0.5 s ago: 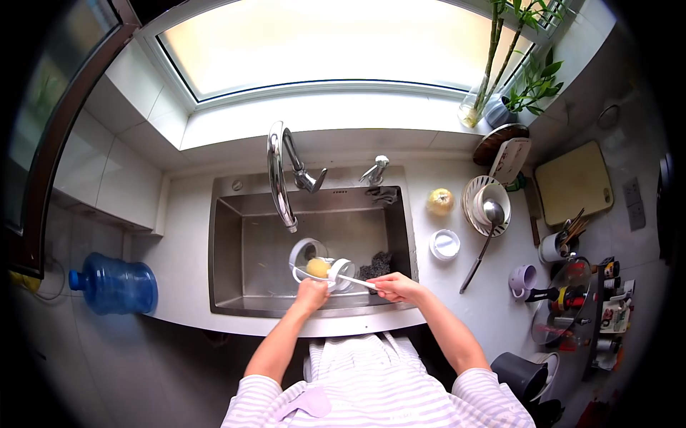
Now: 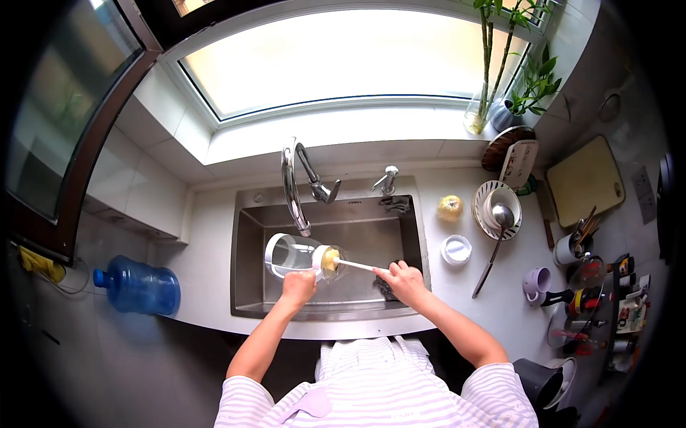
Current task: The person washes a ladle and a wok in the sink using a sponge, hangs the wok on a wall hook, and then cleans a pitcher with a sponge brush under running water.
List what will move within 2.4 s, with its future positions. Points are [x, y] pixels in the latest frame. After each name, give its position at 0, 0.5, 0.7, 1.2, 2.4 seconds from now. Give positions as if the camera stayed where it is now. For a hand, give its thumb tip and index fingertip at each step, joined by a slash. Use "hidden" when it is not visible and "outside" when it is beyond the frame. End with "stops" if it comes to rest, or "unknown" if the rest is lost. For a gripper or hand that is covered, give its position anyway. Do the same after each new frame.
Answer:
clear pitcher with white handle: [300, 259] [262, 251] [262, 253] [295, 250] [319, 266]
yellow sponge brush with white handle: [356, 265] [365, 267] [363, 254] [331, 210] [378, 263]
left hand: [313, 281]/[310, 281] [292, 272]/[291, 273] [298, 279]/[297, 279] [301, 256]/[292, 255] [317, 275]/[315, 277]
right hand: [388, 279]/[377, 270] [389, 275]/[390, 272] [386, 266]/[391, 267] [347, 202]/[346, 198] [399, 268]/[404, 265]

